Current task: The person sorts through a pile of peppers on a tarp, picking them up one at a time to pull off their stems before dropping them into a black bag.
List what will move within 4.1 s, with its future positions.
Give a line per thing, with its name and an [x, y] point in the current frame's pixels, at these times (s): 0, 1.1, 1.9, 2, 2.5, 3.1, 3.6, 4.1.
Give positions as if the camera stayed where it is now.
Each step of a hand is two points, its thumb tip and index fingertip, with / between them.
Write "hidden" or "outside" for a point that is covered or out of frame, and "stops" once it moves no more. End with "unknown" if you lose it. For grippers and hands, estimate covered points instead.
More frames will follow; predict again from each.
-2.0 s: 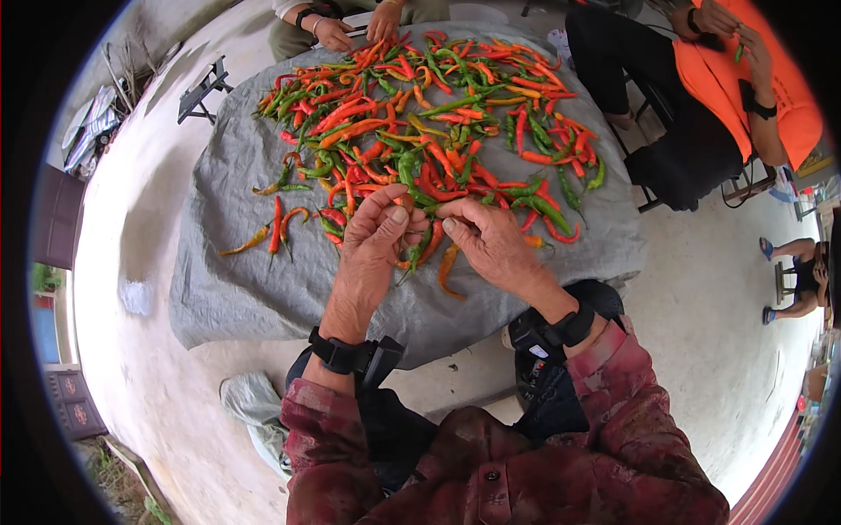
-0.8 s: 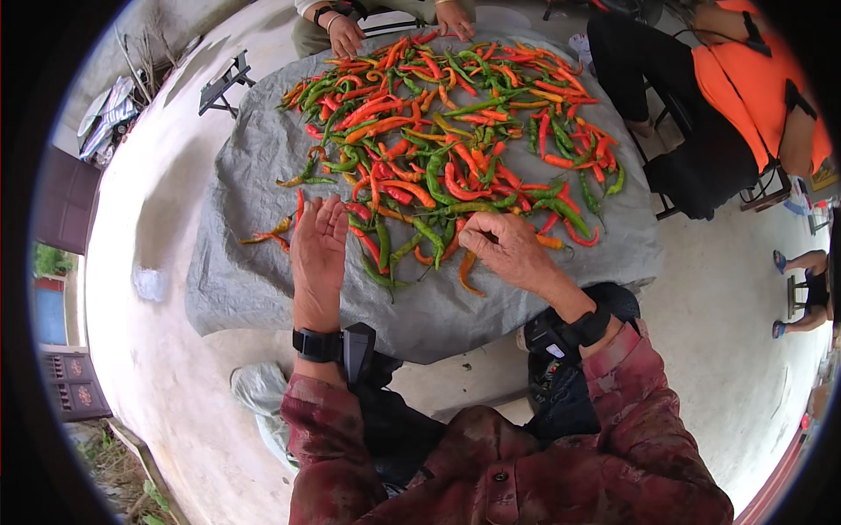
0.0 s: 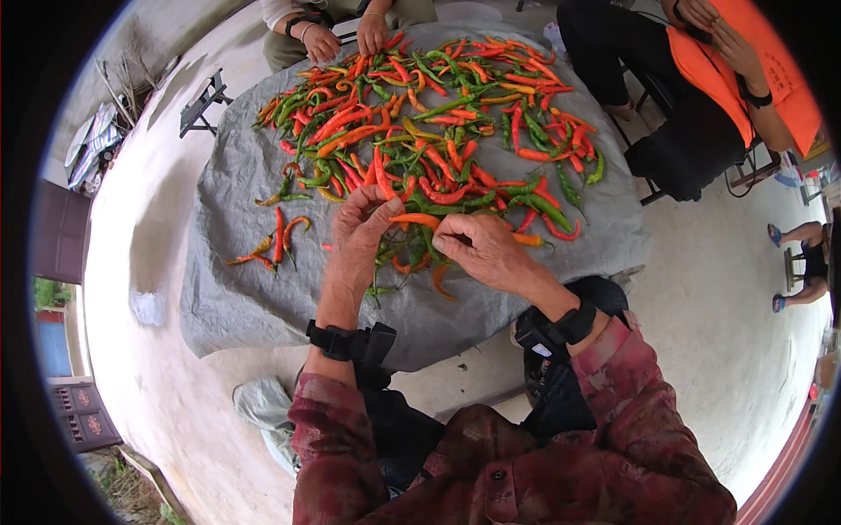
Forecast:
large orange pepper: [414, 219] [429, 185] [425, 177] [441, 156] [419, 192] [390, 206] [246, 235] [272, 236]
left hand: [394, 202]/[394, 195] [333, 198]/[334, 192] [390, 215]/[396, 207] [385, 214]/[390, 208] [415, 216]/[423, 211] [417, 220]/[423, 217] [252, 216]/[267, 210] [355, 237]/[356, 227]
right hand: [438, 242]/[446, 244] [445, 229]/[456, 231] [444, 221]/[454, 214] [441, 208]/[446, 211] [439, 238]/[441, 239] [425, 252]/[437, 257] [449, 215]/[456, 234] [439, 236]/[448, 241]

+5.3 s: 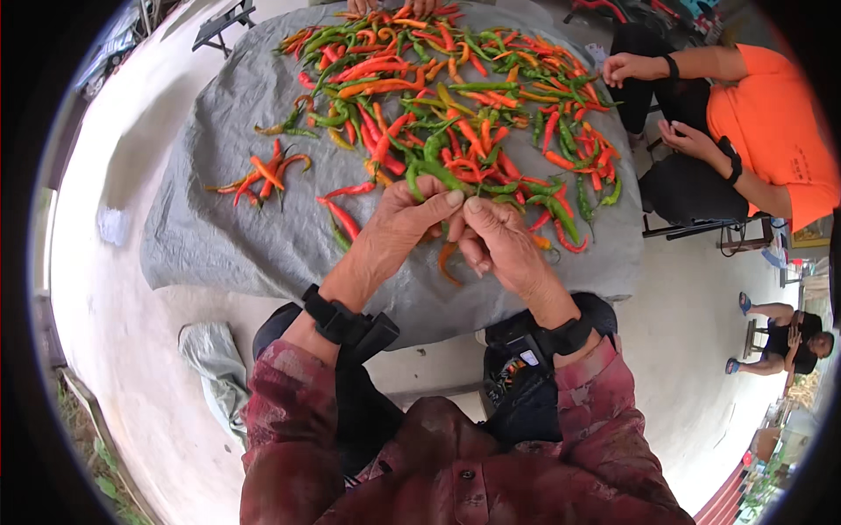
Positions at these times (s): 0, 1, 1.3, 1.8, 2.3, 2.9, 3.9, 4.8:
curved green pepper: [432, 171] [265, 198] stops
bunch of red peppers: hidden hidden hidden hidden [425, 215] [498, 218] [458, 236] [522, 212]
left hand: [448, 196]/[454, 212] [343, 164]/[339, 160] [388, 195]/[385, 177] [441, 212]/[435, 224] [415, 193]/[426, 203] [336, 236]/[347, 223] [453, 209]/[449, 196] [478, 217]/[497, 181]
right hand: [471, 198]/[451, 241] [470, 197]/[459, 210] [465, 206]/[459, 211] [454, 216]/[457, 204] [449, 214]/[455, 206] [488, 191]/[479, 184] [459, 202]/[452, 204] [536, 177]/[515, 177]

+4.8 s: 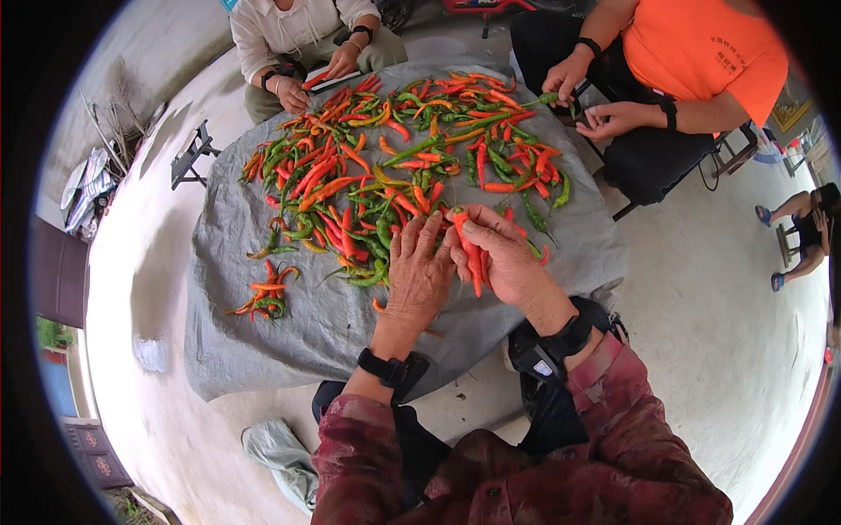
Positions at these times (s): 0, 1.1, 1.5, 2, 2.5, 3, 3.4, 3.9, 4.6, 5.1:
bunch of red peppers: [470, 249] [453, 274] [445, 267] [450, 276] [447, 295] [474, 271] [499, 254] [460, 246] [446, 270] [439, 269]
curled red pepper: hidden hidden [421, 239] [414, 245] [415, 252] [432, 256] [432, 256] hidden hidden hidden
left hand: [449, 262]/[450, 226] [348, 264]/[336, 245] [444, 320]/[453, 309] [390, 274]/[381, 256] [388, 275]/[387, 268] [383, 267]/[382, 264] [426, 264]/[432, 246] [413, 266]/[422, 246] [416, 277]/[417, 258] [414, 260]/[405, 250]
right hand: [470, 215]/[454, 221] [421, 263]/[421, 268] [431, 247]/[431, 262] [433, 264]/[432, 266] [416, 290]/[419, 291] [457, 251]/[445, 253] [474, 229]/[470, 224] [441, 255]/[446, 235] [432, 281]/[443, 254] [418, 286]/[425, 255]

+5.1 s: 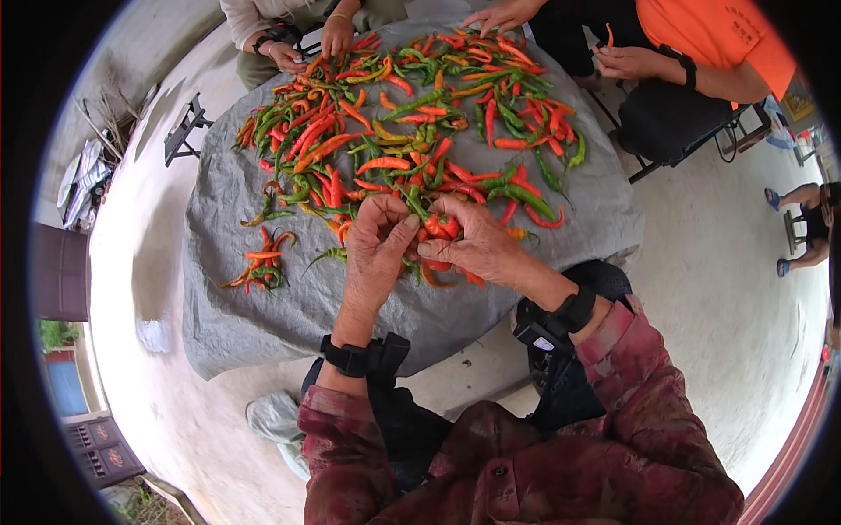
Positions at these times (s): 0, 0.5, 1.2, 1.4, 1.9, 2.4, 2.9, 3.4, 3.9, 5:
bunch of red peppers: [444, 231] [507, 223] [668, 305] hidden hidden hidden hidden hidden hidden hidden
bunch of mostly green peppers: hidden hidden hidden hidden [448, 213] [466, 210] [523, 185] [487, 183] [483, 205] [475, 193]
left hand: [416, 222]/[406, 211] [372, 213]/[365, 204] [406, 241]/[403, 225] [397, 240]/[395, 228] [424, 246]/[412, 226] [441, 258]/[435, 258] [385, 211]/[379, 201] [421, 226]/[420, 213] [454, 280]/[473, 261] [418, 235]/[410, 231]
right hand: [421, 249]/[428, 217] [506, 183]/[492, 186] [659, 290]/[660, 290] [645, 316]/[647, 310] [531, 253]/[523, 237] [448, 224]/[446, 228] [514, 184]/[513, 175] [474, 187]/[460, 206] [476, 191]/[460, 200] [451, 207]/[443, 208]

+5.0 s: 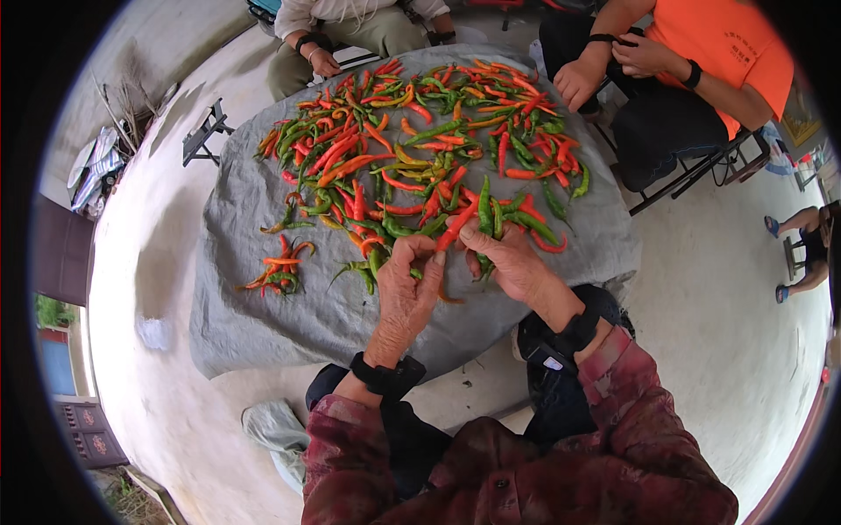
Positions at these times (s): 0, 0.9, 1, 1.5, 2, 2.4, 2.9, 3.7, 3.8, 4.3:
bunch of mostly green peppers: [488, 217] [500, 210] [498, 212] [467, 216] [483, 215] [491, 216] [500, 215] [462, 228] [468, 225] [483, 219]
left hand: [434, 252]/[427, 247] [412, 248]/[415, 220] [413, 242]/[415, 220] [451, 261]/[441, 245] [436, 277]/[436, 260] [456, 281]/[454, 270] [361, 251]/[360, 240] [437, 253]/[435, 243] [433, 248]/[428, 240] [453, 271]/[449, 274]
right hand: [466, 228]/[458, 229] [468, 230]/[464, 220] [465, 233]/[462, 226] [451, 236]/[453, 236] [469, 223]/[465, 220] [475, 227]/[472, 229] [482, 227]/[478, 223] [451, 263]/[454, 241] [449, 263]/[453, 241] [454, 247]/[456, 230]

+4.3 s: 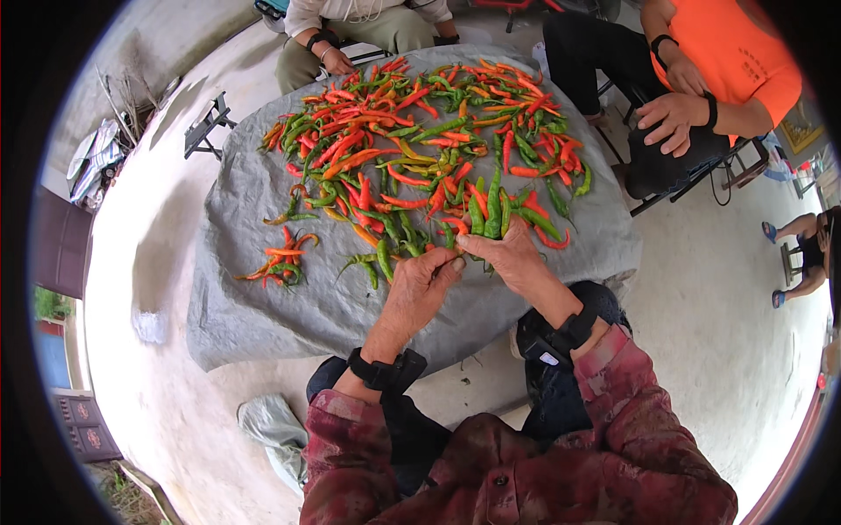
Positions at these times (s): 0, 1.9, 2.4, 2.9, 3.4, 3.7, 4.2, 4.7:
short green pepper: hidden hidden [474, 219] [475, 209] [504, 206] [511, 216] [498, 216] [529, 220]
tapered red pepper: hidden hidden hidden hidden [362, 204] [384, 202] [483, 210] [519, 199]
left hand: [459, 263]/[454, 267] [404, 243]/[397, 236] [448, 238]/[438, 230] [470, 246]/[467, 243] [371, 218]/[362, 206] [389, 227]/[377, 204] [461, 247]/[454, 225] [405, 222]/[414, 201]
right hand: [461, 240]/[463, 224] [507, 262]/[501, 232] [454, 233]/[454, 234] [470, 224]/[463, 222] [496, 210]/[490, 206] [485, 216]/[482, 215] [469, 211]/[465, 231] [518, 189]/[507, 198]

